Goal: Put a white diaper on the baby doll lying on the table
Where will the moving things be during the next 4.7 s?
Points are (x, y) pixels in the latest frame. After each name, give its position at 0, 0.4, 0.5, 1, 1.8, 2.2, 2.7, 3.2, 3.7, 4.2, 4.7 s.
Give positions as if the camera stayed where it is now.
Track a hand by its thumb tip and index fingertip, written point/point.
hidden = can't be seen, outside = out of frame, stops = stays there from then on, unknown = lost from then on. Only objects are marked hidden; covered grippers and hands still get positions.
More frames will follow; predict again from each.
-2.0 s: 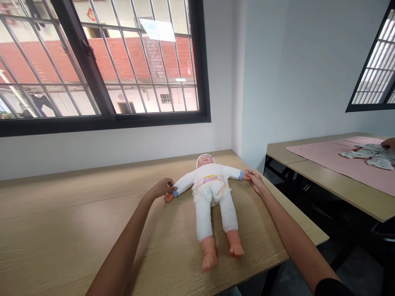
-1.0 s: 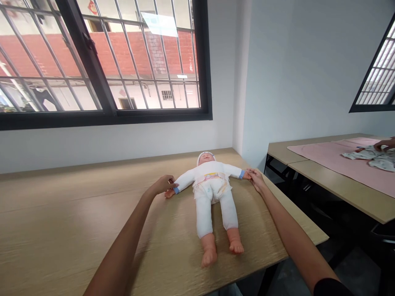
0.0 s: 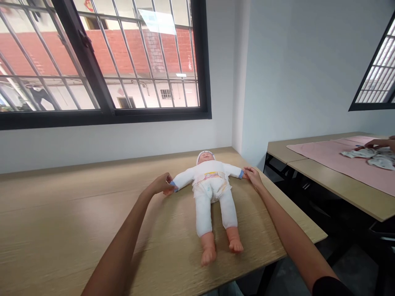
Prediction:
left hand: (176, 189)/(171, 183) (174, 188)/(170, 185) (174, 187)/(170, 186) (172, 184)/(168, 185) (170, 183)/(169, 183) (171, 182)/(167, 182) (170, 182)/(168, 181) (174, 182)/(171, 182) (173, 180)/(172, 181) (172, 182)/(171, 181) (171, 185)/(170, 185)

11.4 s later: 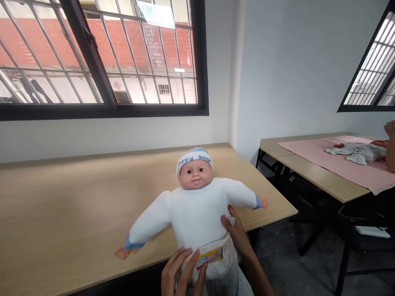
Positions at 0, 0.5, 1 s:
baby doll in white outfit: (204, 237) (205, 227) (204, 231)
white diaper with colorful waistband: (212, 263) (211, 250) (210, 255)
left hand: (203, 269)/(206, 261) (200, 251)/(199, 238) (203, 253)/(194, 246)

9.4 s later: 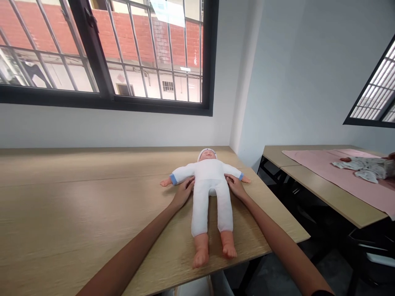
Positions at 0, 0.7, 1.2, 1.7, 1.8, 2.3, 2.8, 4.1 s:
left hand: (195, 181)/(198, 179) (184, 182)/(183, 180) unknown
right hand: (226, 178)/(222, 176) (245, 173)/(244, 169) (246, 170)/(244, 171) (244, 167)/(241, 173) (244, 167)/(241, 173) (246, 166)/(242, 172) (246, 166)/(243, 171) (242, 170)/(243, 172)

